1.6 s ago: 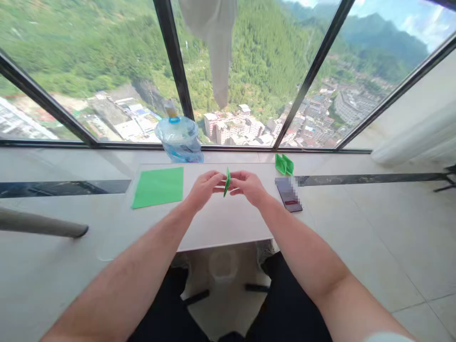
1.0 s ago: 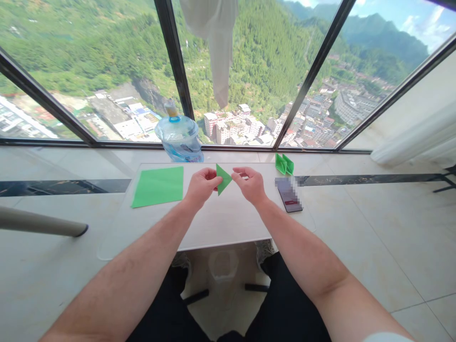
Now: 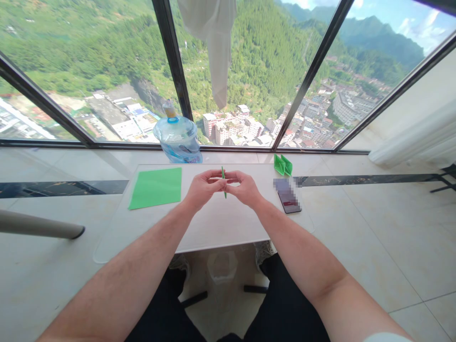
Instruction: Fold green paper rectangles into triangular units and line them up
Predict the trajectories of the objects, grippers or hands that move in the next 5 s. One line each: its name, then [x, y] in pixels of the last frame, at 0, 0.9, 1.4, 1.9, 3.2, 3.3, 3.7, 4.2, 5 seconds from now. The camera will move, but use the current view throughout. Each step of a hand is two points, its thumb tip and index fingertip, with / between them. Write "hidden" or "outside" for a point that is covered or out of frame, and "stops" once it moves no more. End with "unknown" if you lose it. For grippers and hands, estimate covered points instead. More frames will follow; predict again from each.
left hand: [229, 181]/[227, 172] [224, 187]/[227, 185] [225, 185]/[227, 184] [224, 182]/[224, 177] [232, 181]/[228, 170] [233, 182]/[229, 170] [227, 180]/[226, 168] [224, 175]/[226, 169] [225, 180]/[224, 176]
right hand: [220, 187]/[223, 176] [231, 184]/[229, 185] [230, 182]/[230, 182] [230, 180]/[229, 179] [227, 176]/[229, 176] [228, 176]/[230, 176] [229, 174]/[228, 173] [226, 177]/[226, 178] [225, 178]/[226, 183]

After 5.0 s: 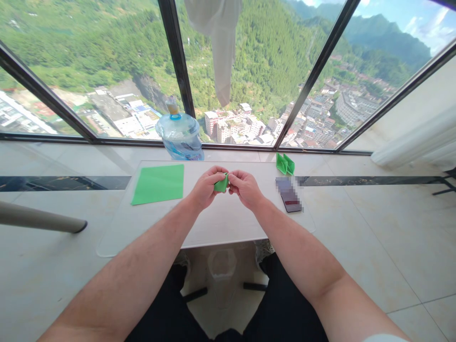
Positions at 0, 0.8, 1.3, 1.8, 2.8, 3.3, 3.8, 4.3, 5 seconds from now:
folded green paper boat: [222, 183] [221, 181] [222, 181] [225, 179] [225, 178] [230, 177] [232, 179] [232, 180] [227, 181]
left hand: [227, 177]/[226, 173] [228, 175]/[225, 172] [230, 175]/[224, 172] [231, 178]/[227, 172] [232, 178]/[228, 172] [235, 184]/[229, 177] [235, 186]/[229, 184] [236, 188]/[230, 189] [230, 181]/[224, 182]
right hand: [227, 175]/[228, 180] [231, 173]/[233, 175] [226, 177]/[226, 176] [229, 176]/[229, 175] [230, 174]/[230, 173] [234, 171]/[234, 172] [234, 170]/[233, 173] [233, 172]/[233, 175] [230, 181]/[235, 185]

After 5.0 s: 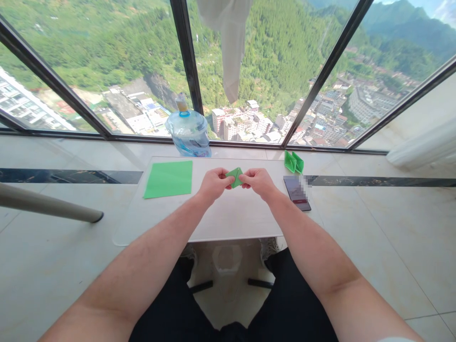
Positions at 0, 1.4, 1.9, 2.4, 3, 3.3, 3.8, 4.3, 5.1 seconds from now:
left hand: [237, 178]/[232, 178] [233, 177]/[233, 170] [236, 180]/[234, 168] [238, 179]/[235, 169] [236, 175]/[237, 175] [237, 176]/[234, 176] [233, 180]/[231, 179] [232, 184]/[230, 180] [231, 183]/[229, 185]
right hand: [238, 177]/[242, 182] [238, 174]/[241, 175] [236, 177]/[237, 171] [236, 179]/[237, 173] [235, 179]/[238, 178] [236, 181]/[238, 179] [236, 179]/[238, 181] stops

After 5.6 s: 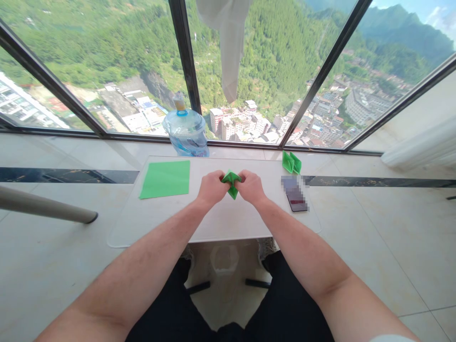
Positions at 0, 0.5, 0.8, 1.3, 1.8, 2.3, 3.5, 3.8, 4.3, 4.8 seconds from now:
folded green paper boat: [231, 182] [228, 179] [228, 176] [224, 174] [219, 172] [223, 172] [230, 176] stops
left hand: [228, 184]/[225, 186] [227, 183]/[227, 186] [235, 182]/[236, 180] [226, 170]/[226, 172] [222, 172]/[223, 169] [223, 166]/[221, 166] [231, 175]/[227, 174] [230, 176]/[227, 176] [228, 176]/[226, 176] [224, 173]/[224, 180]
right hand: [236, 182]/[238, 184] [235, 181]/[232, 185] [236, 180]/[230, 177] [231, 177]/[227, 169] [225, 182]/[222, 171] [228, 178]/[227, 167] [234, 176]/[233, 175] [231, 177]/[231, 178] [235, 176]/[235, 177] [237, 176]/[238, 181]

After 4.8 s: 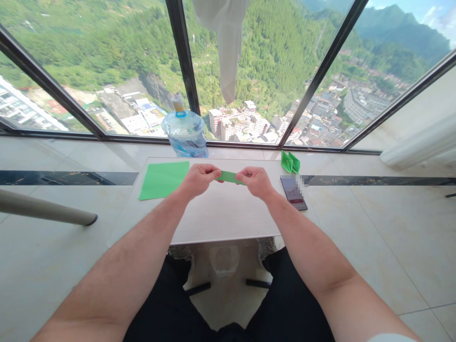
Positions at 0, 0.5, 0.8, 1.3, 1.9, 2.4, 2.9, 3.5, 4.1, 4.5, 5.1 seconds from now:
folded green paper boat: [228, 177] [227, 179] [227, 180] [227, 180] [228, 181] [228, 175] [226, 177] [226, 178] [223, 175] [247, 164] [279, 159]
left hand: [222, 172]/[222, 180] [228, 186]/[225, 186] [228, 188]/[226, 189] [229, 187]/[227, 191] [225, 177]/[220, 181] [225, 174]/[222, 170] [223, 175]/[223, 171] [224, 173]/[223, 170] [221, 173]/[219, 172] [230, 178]/[224, 168] [230, 188]/[230, 183]
right hand: [236, 176]/[237, 181] [234, 179]/[236, 182] [233, 183]/[235, 187] [232, 184]/[235, 188] [235, 184]/[237, 188] [236, 179]/[236, 176] [236, 178]/[236, 183] [232, 181]/[234, 185] [237, 186]/[235, 187] [255, 177]/[254, 181] [282, 170]/[280, 173]

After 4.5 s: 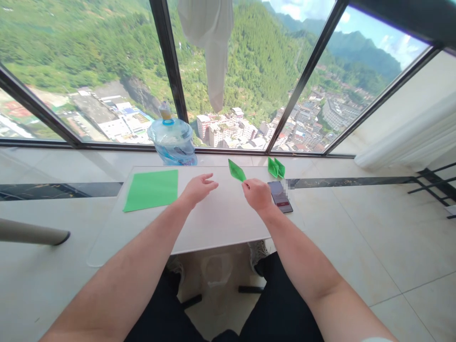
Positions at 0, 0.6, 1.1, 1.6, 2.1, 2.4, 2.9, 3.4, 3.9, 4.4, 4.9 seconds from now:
folded green paper boat: [237, 172] [266, 166] [267, 167] [267, 167] [265, 168] [264, 166] [264, 171] stops
flat green paper sheet: [152, 190] [152, 190] [152, 190] [152, 190] [152, 190] [152, 190] [154, 190] [153, 192] [151, 190] [152, 190] [166, 180]
left hand: [220, 186]/[215, 176] [221, 195]/[221, 190] [220, 195]/[220, 190] [220, 194]/[219, 189] [220, 195]/[219, 189] [218, 191]/[217, 187] [163, 193]/[156, 181] [158, 201]/[149, 190] [158, 201]/[145, 183] [155, 196]/[132, 175] [159, 173]/[156, 171]
right hand: [245, 183]/[244, 187] [270, 176]/[268, 179] [269, 176]/[269, 178] [269, 175]/[269, 177] [267, 175]/[268, 176] [264, 172]/[265, 176] [194, 192]/[192, 188] [164, 194]/[169, 184] [164, 195]/[162, 187] [165, 195]/[159, 190] [191, 175]/[197, 170]

